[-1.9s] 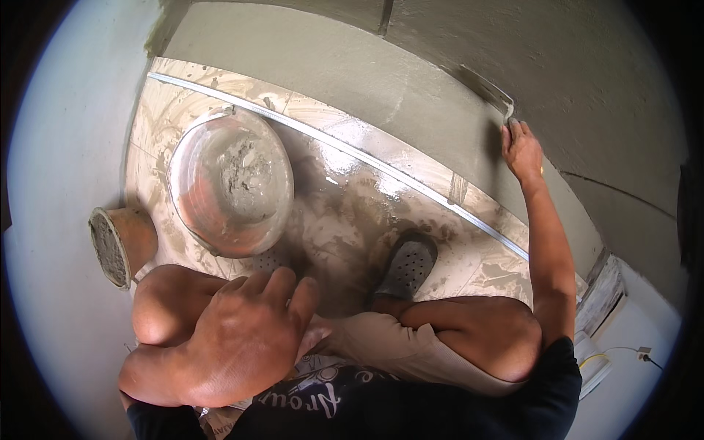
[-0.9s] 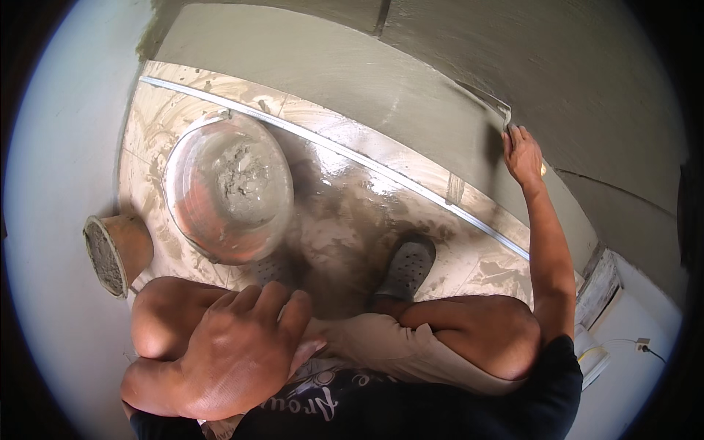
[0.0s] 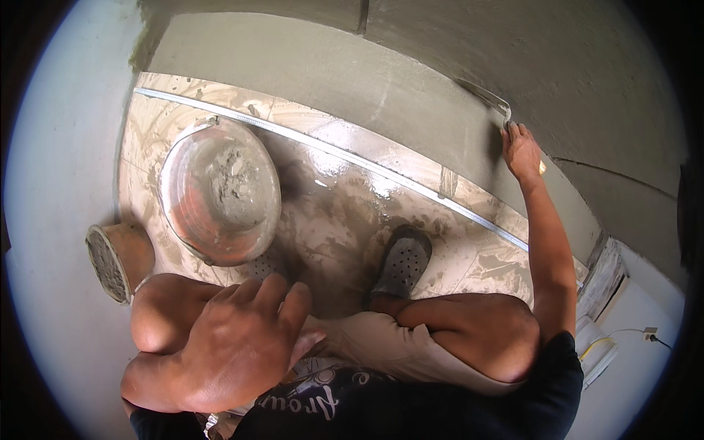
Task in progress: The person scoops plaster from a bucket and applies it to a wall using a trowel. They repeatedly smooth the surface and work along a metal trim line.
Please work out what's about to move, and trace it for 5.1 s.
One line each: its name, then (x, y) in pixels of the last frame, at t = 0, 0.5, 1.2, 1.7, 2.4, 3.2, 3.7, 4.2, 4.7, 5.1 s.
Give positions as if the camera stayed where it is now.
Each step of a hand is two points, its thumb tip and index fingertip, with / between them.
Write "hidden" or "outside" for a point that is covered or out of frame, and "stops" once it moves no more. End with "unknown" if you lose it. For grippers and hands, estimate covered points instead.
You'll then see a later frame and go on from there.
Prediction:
wooden-handled trowel: (502, 108) (502, 102) (417, 54) (404, 53) (411, 77) (241, 186) (238, 198) (237, 199) (246, 169) (249, 34)
left hand: (309, 343)/(292, 302) (312, 341)/(288, 297) (280, 338)/(278, 321) (275, 353)/(263, 338) (211, 346)/(216, 341) (221, 362)/(223, 354) (219, 359)/(221, 349) (225, 364)/(226, 354) (258, 358)/(258, 347) (291, 253)/(290, 246)
right hand: (505, 131)/(510, 128) (504, 126)/(510, 125) (417, 79)/(428, 77) (404, 78)/(416, 76) (421, 110)/(431, 102) (260, 174)/(272, 163) (256, 186)/(263, 182) (251, 190)/(264, 187) (265, 171)/(271, 151) (288, 59)/(284, 51)

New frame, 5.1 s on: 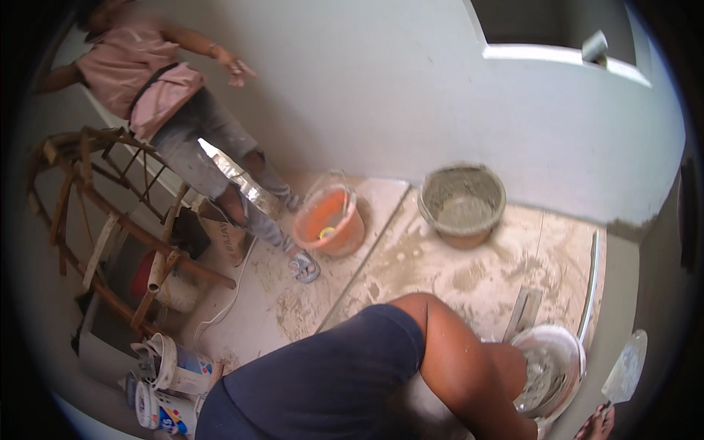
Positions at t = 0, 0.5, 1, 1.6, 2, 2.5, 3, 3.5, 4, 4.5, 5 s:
wooden-handled trowel: (619, 383) (626, 382) (597, 415) (598, 401) (600, 393) (601, 399) (605, 394) (604, 398) (609, 387) (611, 386) (607, 380)
right hand: (597, 415)/(602, 405) (606, 412)/(610, 405) (581, 426)/(580, 427) (595, 390)/(594, 392) (601, 382)/(599, 383) (603, 388)/(603, 386) (608, 383)/(606, 381) (610, 386)/(608, 383) (614, 370)/(613, 369) (617, 370)/(616, 368) (612, 362)/(613, 358)

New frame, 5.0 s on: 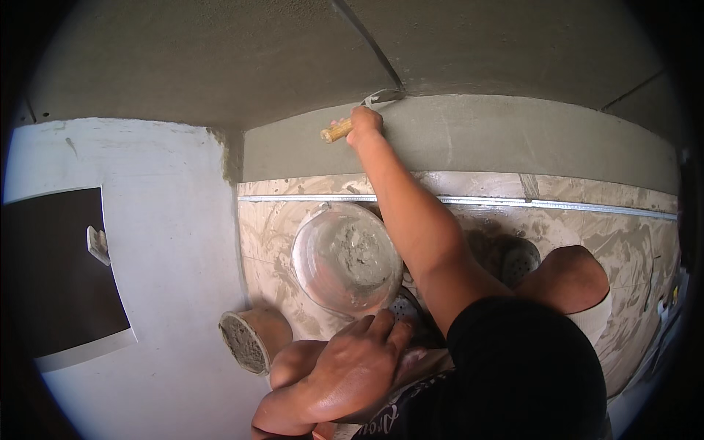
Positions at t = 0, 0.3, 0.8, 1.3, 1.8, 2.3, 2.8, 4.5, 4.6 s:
wooden-handled trowel: (370, 103) (363, 99) (362, 104) (352, 110) (364, 106) (369, 96) (328, 113) (409, 236) (413, 233)
right hand: (350, 111)/(347, 111) (347, 103)/(351, 103) (345, 110)/(346, 110) (337, 119)/(337, 118) (345, 115)/(348, 116) (347, 99)/(351, 99) (319, 118)/(322, 120) (444, 226)/(439, 214) (450, 225)/(443, 213)

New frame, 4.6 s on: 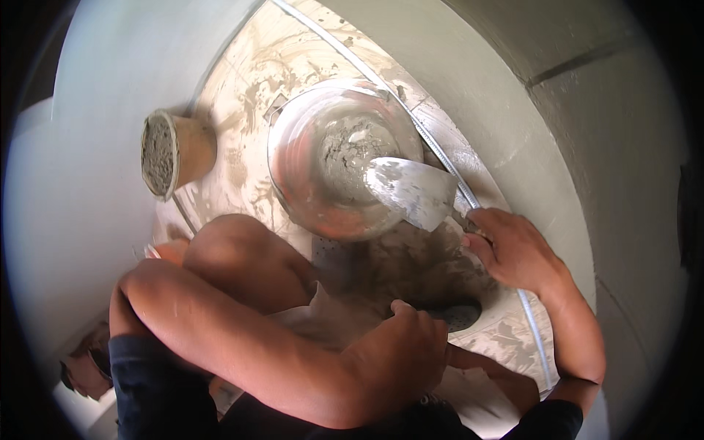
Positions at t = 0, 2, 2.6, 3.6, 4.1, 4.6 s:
wooden-handled trowel: (436, 203) (599, 337) (556, 321) (476, 327) (454, 324) (464, 296)
plaster-coated orange bucket with whitish rim: (345, 161) (356, 158) (440, 303) (455, 313) (453, 316) (451, 321)
left hand: (409, 350)/(415, 341) (258, 118)/(272, 110) (395, 263)/(401, 253) (458, 292)/(450, 286) (455, 291)/(450, 290) (469, 302)/(461, 303)
right hand: (473, 238)/(475, 219) (577, 363)/(590, 352) (537, 354)/(542, 344) (479, 352)/(484, 336) (458, 343)/(463, 332) (483, 320)/(484, 310)

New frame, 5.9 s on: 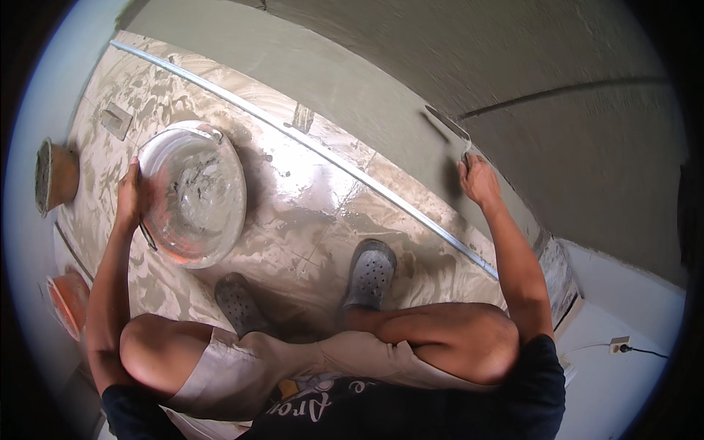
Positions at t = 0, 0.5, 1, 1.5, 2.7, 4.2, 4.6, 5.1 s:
wooden-handled trowel: (460, 135) (424, 102) (408, 87) (406, 81) (419, 90) (431, 102) (453, 122) (447, 111)
right hand: (461, 164)/(468, 162) (428, 128)/(436, 126) (410, 106)/(419, 105) (404, 103)/(414, 102) (419, 111)/(428, 112) (432, 124)/(439, 122) (453, 142)/(460, 142) (449, 130)/(456, 131)

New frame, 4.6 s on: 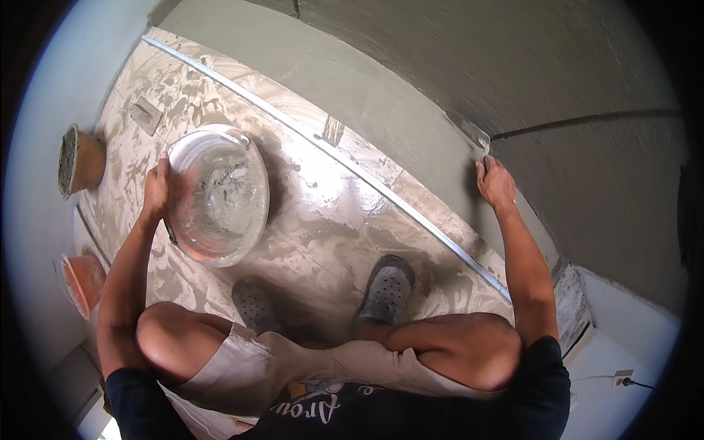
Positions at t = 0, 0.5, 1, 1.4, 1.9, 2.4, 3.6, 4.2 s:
wooden-handled trowel: (481, 143) (475, 131) (485, 143) (472, 128) (469, 125) (490, 151) (498, 161) (497, 159)
right hand: (480, 163)/(487, 164) (476, 150)/(483, 152) (484, 160)/(491, 161) (469, 149)/(476, 150) (467, 146)/(475, 145) (490, 170)/(496, 172) (497, 180)/(503, 181) (497, 178)/(503, 178)

